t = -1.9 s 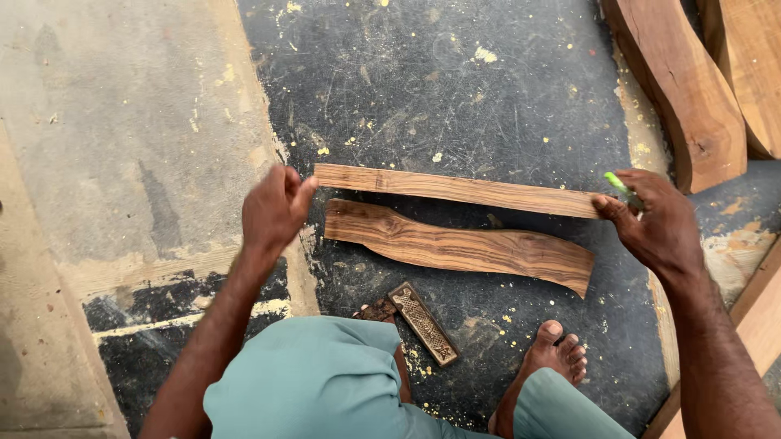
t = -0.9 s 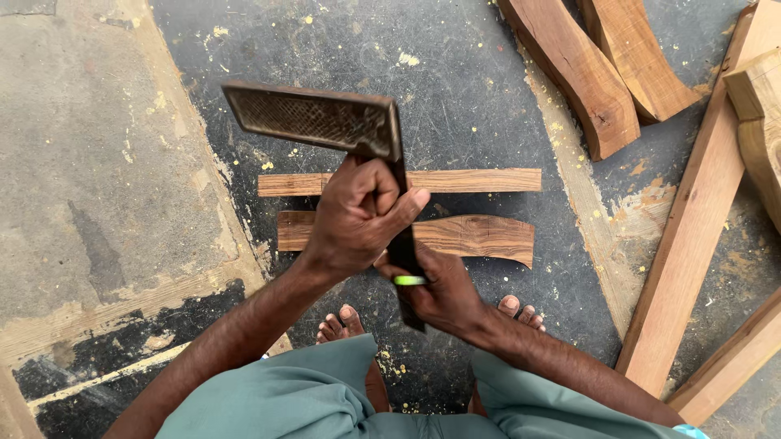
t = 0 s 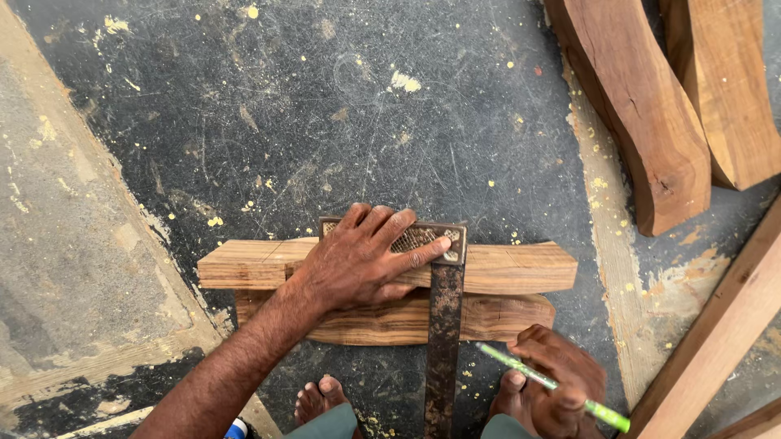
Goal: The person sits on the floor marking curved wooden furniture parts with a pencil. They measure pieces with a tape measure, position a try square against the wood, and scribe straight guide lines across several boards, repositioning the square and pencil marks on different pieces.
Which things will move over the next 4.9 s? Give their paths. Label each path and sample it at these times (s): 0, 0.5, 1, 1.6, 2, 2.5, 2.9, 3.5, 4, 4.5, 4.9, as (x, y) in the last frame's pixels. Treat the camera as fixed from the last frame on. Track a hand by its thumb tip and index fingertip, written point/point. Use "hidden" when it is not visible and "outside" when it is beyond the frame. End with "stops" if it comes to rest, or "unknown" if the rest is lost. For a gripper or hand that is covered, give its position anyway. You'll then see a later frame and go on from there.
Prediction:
long curved wooden piece with striped grain: (409, 273) (385, 283) (382, 281) (384, 281) (382, 278) (376, 277) (375, 277) (376, 273) (377, 273) (376, 267) (385, 252)
metal try square with ornate handle: (447, 283) (459, 307) (461, 307) (462, 307) (463, 306) (483, 311) (477, 311) (475, 306) (475, 305) (476, 292) (351, 282)
green pen: (552, 385) (525, 362) (524, 364) (517, 376) (568, 368) (560, 369) (551, 367) (539, 364) (535, 369) (559, 376) (508, 255)
left hand: (410, 298)/(443, 246) (420, 318)/(459, 268) (430, 308)/(459, 269) (428, 309)/(461, 269) (442, 325)/(463, 267) (456, 322)/(480, 272) (446, 320)/(475, 271) (448, 317)/(474, 267) (449, 319)/(473, 264) (446, 305)/(474, 251) (323, 294)/(299, 236)
right hand: (522, 351)/(510, 338) (501, 327)/(502, 312) (500, 331)/(500, 317) (499, 346)/(497, 333) (536, 337)/(538, 320) (528, 332)/(531, 314) (519, 329)/(523, 312) (507, 329)/(513, 312) (506, 336)/(510, 318) (528, 338)/(527, 314) (508, 261)/(495, 232)

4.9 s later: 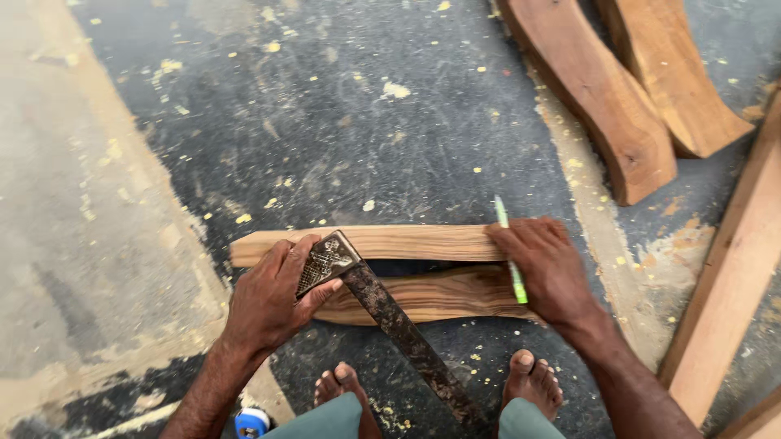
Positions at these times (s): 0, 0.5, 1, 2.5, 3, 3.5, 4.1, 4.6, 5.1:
long curved wooden piece with striped grain: (390, 243) (410, 268) (410, 268) (476, 254) (478, 257) (485, 259) stops
metal try square with ornate handle: (364, 283) (328, 269) (415, 157) (344, 296) (401, 294) (415, 294) stops
green pen: (510, 250) (468, 223) (518, 85) (163, 256) (230, 334) (327, 335) (347, 343) (350, 337) (354, 335)
left hand: (337, 289)/(315, 238) (252, 218)/(319, 218) (327, 76)/(369, 72) (200, 270)/(221, 261) (259, 310)/(290, 296) (346, 320)/(348, 288) (376, 314)/(367, 291) (377, 305)/(368, 284) (379, 303)/(369, 282)
right hand: (511, 257)/(496, 228) (438, 271)/(434, 195) (461, 150)/(474, 81) (390, 308)/(367, 242) (441, 311)/(422, 234) (440, 302)/(436, 233) stops

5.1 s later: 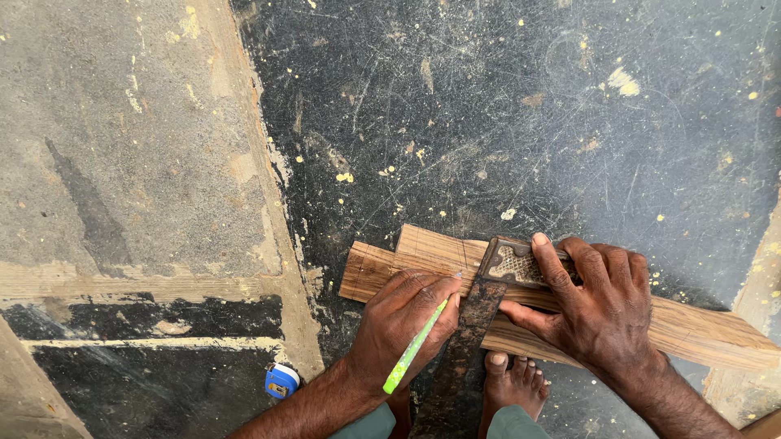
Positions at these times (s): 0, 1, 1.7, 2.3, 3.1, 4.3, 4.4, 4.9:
long curved wooden piece with striped grain: (583, 300) (584, 298) (584, 301) (584, 302) (610, 294) stops
metal try square with ornate handle: (484, 296) (473, 294) (476, 297) (479, 295) (453, 268) (460, 265) stops
green pen: (422, 334) (372, 317) (377, 321) (380, 322) (377, 284) (393, 284) (398, 288) (400, 289)
left hand: (456, 306)/(454, 283) (411, 289)/(411, 268) (415, 291)/(413, 268) (416, 292)/(413, 271) (417, 262)/(419, 247) (422, 265)/(416, 231) (423, 269)/(418, 234) (428, 267)/(423, 236)
right hand: (506, 310)/(537, 242) (494, 309)/(526, 234) (496, 310)/(529, 237) (498, 310)/(530, 238) (476, 288)/(505, 214) (482, 283)/(512, 208) stops

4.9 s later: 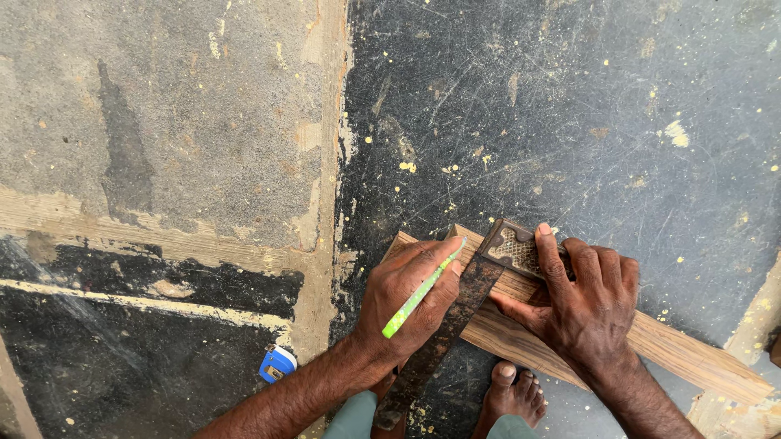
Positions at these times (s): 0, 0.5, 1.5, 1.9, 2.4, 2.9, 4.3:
long curved wooden piece with striped grain: (620, 322) (615, 323) (602, 315) stops
metal try square with ornate handle: (478, 277) (474, 273) (466, 268) (465, 264) (460, 253) (459, 252) (456, 248)
green pen: (425, 288) (417, 326) (403, 314) (404, 318) (427, 308) (425, 303) (472, 316)
left hand: (457, 271)/(455, 240) (445, 309)/(453, 278) (441, 302)/(450, 273) (441, 306)/(453, 277) (460, 299)/(464, 280) (459, 297)/(463, 278) (467, 305)/(478, 273)
right hand: (494, 297)/(541, 231) (491, 297)/(539, 231) (480, 297)/(526, 224) (478, 289)/(521, 217) (474, 281)/(516, 211) stops

